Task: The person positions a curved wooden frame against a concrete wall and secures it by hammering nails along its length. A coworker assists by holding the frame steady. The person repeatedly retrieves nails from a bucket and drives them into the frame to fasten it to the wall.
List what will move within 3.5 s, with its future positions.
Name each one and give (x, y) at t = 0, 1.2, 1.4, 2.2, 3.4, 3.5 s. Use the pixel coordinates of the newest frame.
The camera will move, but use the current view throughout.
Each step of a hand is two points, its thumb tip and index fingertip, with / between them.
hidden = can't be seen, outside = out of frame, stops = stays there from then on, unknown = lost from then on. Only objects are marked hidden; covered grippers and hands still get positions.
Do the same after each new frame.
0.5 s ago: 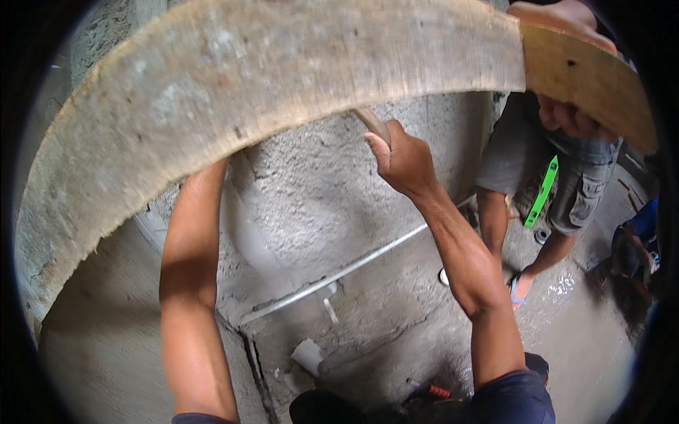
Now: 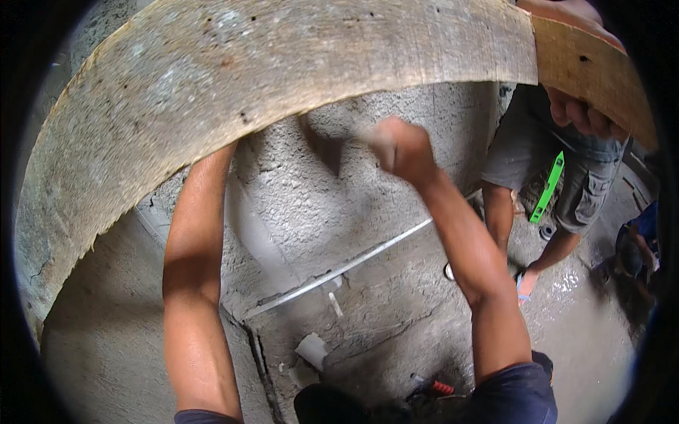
claw hammer with wooden handle: (359, 142) (368, 106) (351, 114) (380, 212) (354, 75) (356, 73)
left hand: (261, 90)/(253, 75) (263, 90)/(256, 76) (263, 88)/(254, 75) (258, 85)/(249, 55) (357, 55)/(351, 10) (356, 57)/(353, 11)
right hand: (364, 140)/(378, 134) (364, 117)/(383, 119) (357, 133)/(370, 129) (383, 243)/(392, 242) (352, 109)/(355, 109) (354, 108)/(356, 109)

